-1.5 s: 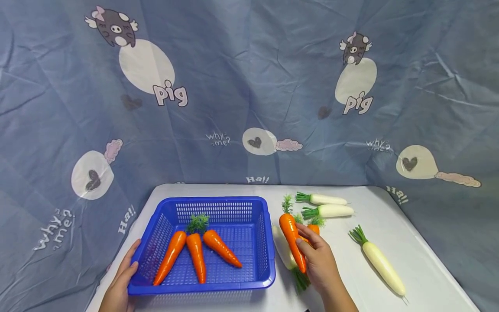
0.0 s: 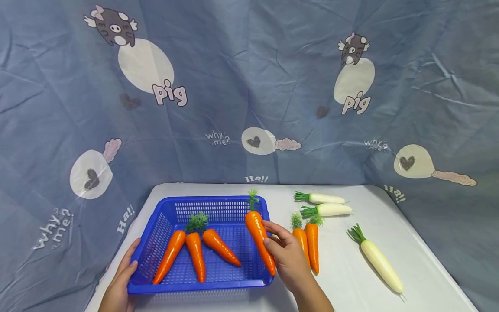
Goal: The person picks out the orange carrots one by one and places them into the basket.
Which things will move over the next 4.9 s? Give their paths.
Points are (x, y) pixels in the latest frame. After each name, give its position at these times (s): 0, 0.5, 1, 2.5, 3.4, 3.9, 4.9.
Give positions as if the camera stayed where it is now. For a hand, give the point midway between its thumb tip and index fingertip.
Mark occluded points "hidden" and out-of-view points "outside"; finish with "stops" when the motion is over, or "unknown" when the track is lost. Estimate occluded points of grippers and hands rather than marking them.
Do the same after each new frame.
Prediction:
orange carrot: (260, 239) (252, 238) (247, 237) (229, 242) (224, 243) (217, 251) (228, 256)
right hand: (257, 231) (250, 230) (245, 228) (224, 231) (218, 232) stops

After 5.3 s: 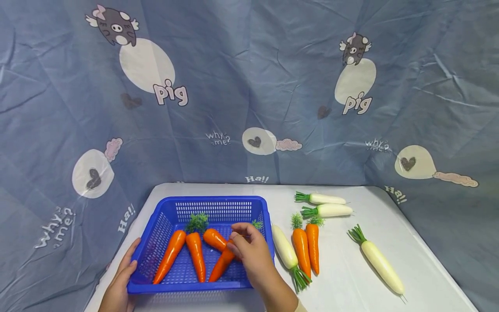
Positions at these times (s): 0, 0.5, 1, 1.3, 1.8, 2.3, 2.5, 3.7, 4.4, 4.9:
right hand: (226, 229) (231, 229) (250, 222) (261, 221) (270, 222) (275, 225) (276, 226) (295, 233) (305, 240) (305, 241)

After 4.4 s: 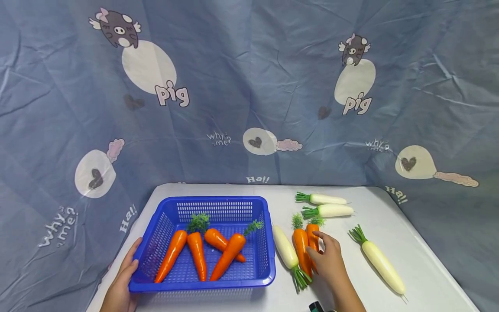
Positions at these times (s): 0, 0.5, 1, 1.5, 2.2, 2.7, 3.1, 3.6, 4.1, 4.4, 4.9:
orange carrot: (313, 244) (313, 244) (314, 245) (315, 245) (316, 245) (315, 244) (315, 243) (313, 241) (310, 239) (306, 238) (299, 238)

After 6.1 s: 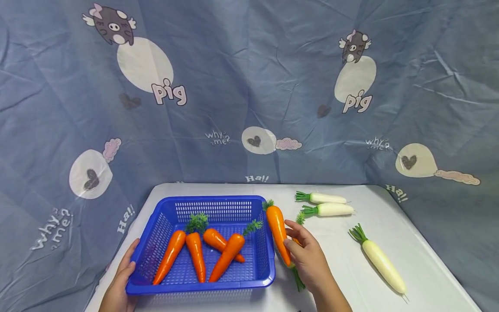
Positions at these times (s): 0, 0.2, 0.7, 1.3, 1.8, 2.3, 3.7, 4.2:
orange carrot: (278, 233) (273, 232) (265, 232) (254, 232) (242, 232) (233, 233) (221, 252) (221, 252)
right hand: (278, 231) (273, 231) (263, 228) (253, 228) (241, 227) (231, 229) (226, 235) (227, 232)

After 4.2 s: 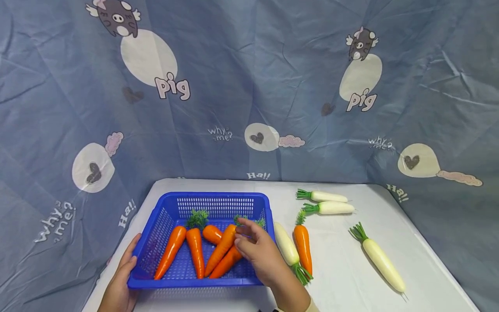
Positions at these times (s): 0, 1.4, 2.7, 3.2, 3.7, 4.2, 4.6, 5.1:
right hand: (229, 229) (233, 227) (261, 219) (272, 226) (277, 228) (284, 227) (293, 228) (303, 231)

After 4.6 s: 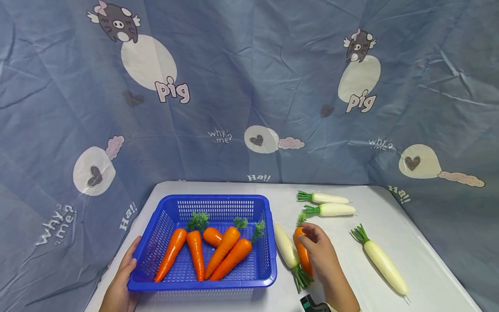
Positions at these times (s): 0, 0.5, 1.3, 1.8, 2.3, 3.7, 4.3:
right hand: (294, 229) (303, 233) (299, 238) (296, 240) (296, 239) (303, 235) (300, 231)

